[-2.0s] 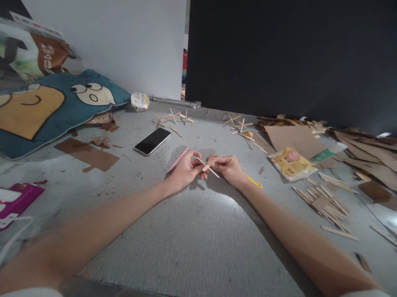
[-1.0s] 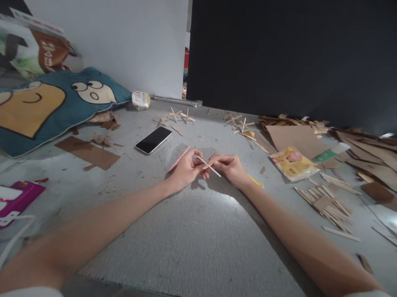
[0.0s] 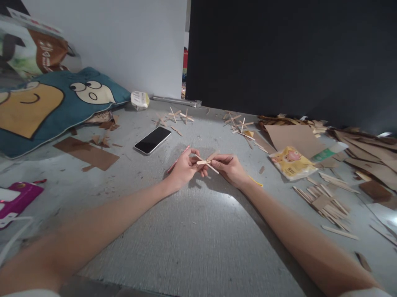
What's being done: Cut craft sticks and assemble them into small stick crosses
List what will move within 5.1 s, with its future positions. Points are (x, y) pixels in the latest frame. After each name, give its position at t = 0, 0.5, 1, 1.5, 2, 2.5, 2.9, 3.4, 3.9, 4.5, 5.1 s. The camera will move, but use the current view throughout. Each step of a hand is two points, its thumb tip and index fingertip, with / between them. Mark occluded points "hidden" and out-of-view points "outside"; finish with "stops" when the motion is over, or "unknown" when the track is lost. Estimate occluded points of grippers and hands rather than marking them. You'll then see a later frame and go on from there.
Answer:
wooden craft stick cross: (207, 163) (208, 166) (207, 162) (207, 162) (209, 164) (209, 160) (204, 159) (205, 157) (205, 157) (199, 154) (207, 157)
left hand: (210, 164)/(198, 157) (213, 165)/(201, 159) (210, 162)/(199, 156) (210, 161)/(200, 155) (214, 163)/(203, 157) (209, 159)/(198, 154) (205, 158)/(195, 152) (208, 157)/(201, 152) (207, 158)/(205, 160) (198, 151)/(196, 156) (205, 161)/(200, 162)
right hand: (210, 164)/(204, 166) (212, 165)/(208, 169) (212, 162)/(207, 164) (210, 163)/(205, 164) (211, 159)/(205, 161) (216, 153)/(213, 153) (209, 162)/(203, 162) (210, 162)/(202, 161) (209, 162)/(203, 165) (210, 157)/(212, 160) (215, 149)/(214, 152)

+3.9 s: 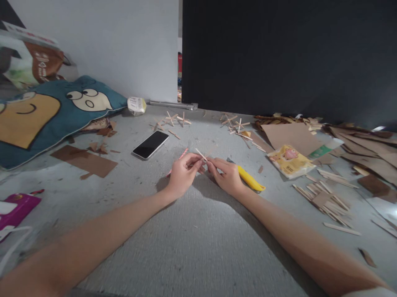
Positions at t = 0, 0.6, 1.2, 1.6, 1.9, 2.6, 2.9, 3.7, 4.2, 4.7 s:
wooden craft stick cross: (203, 159) (198, 156) (205, 159) (206, 160) (206, 160) (206, 161) (206, 161) (204, 165) (204, 166) (208, 167)
left hand: (205, 160)/(204, 162) (197, 154)/(195, 159) (203, 163)/(199, 164) (205, 164)/(200, 165) (204, 164)/(200, 165) (205, 164)/(201, 166) (206, 164)/(200, 166) (207, 165)/(200, 168) (207, 162)/(199, 163) (209, 162)/(202, 165)
right hand: (208, 164)/(202, 167) (209, 159)/(211, 162) (213, 151)/(212, 154) (210, 153)/(211, 158) (211, 153)/(211, 159) (209, 154)/(214, 160) (208, 154)/(217, 163) (206, 158)/(206, 162) (206, 161)/(204, 165) (207, 162)/(209, 167)

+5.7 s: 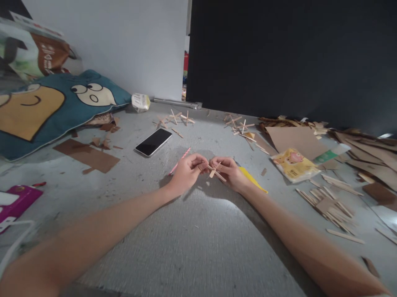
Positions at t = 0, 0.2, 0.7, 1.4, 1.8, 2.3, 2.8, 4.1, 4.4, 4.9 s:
wooden craft stick cross: (213, 171) (212, 170) (209, 170) (210, 164) stops
right hand: (212, 163)/(213, 170) (212, 164)/(213, 170) (210, 164)/(209, 169) (215, 161)/(212, 162) (213, 162)/(212, 159) (214, 164)/(211, 160) (212, 164)/(210, 162) (214, 165)/(209, 166) stops

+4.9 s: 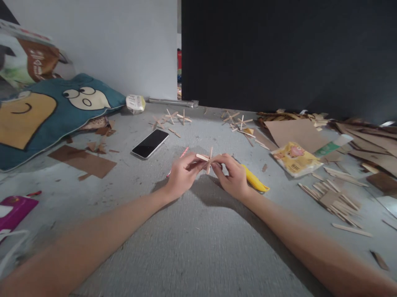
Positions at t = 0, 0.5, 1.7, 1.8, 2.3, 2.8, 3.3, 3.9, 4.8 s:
left hand: (208, 163)/(210, 164) (209, 166)/(206, 157) (213, 167)/(214, 159) (213, 167)/(213, 161) (214, 169)/(214, 162) (214, 168)/(214, 161) (214, 169)/(215, 162) (215, 170)/(216, 161) (215, 169)/(214, 168)

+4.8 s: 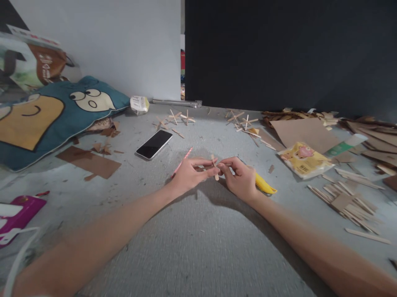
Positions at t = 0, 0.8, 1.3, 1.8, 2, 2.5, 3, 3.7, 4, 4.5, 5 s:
left hand: (220, 169)/(219, 168) (216, 173)/(221, 161) (214, 166)/(218, 161) (213, 168)/(217, 163) (213, 168)/(217, 164) (213, 168)/(217, 165) (214, 167)/(215, 163) (212, 169)/(217, 165) stops

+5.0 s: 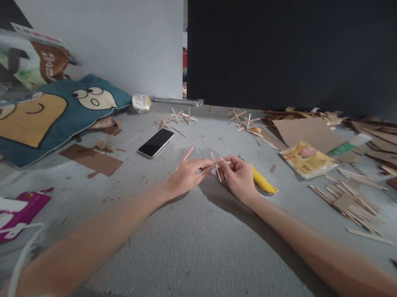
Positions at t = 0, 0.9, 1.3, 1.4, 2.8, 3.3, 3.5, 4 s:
wooden craft stick cross: (216, 166) (212, 158) (214, 161) (215, 163) (212, 172) (211, 174) stops
left hand: (212, 168)/(217, 168) (211, 160)/(211, 159) (212, 162)/(212, 163) (212, 164)/(212, 165) (210, 173)/(210, 176) (209, 175)/(208, 179) (209, 175)/(206, 180) (211, 177)/(200, 182)
right hand: (218, 158)/(218, 168) (216, 162)/(214, 158) (216, 163)/(214, 164) (217, 163)/(215, 163) (213, 173)/(215, 177) (212, 176)/(215, 181) stops

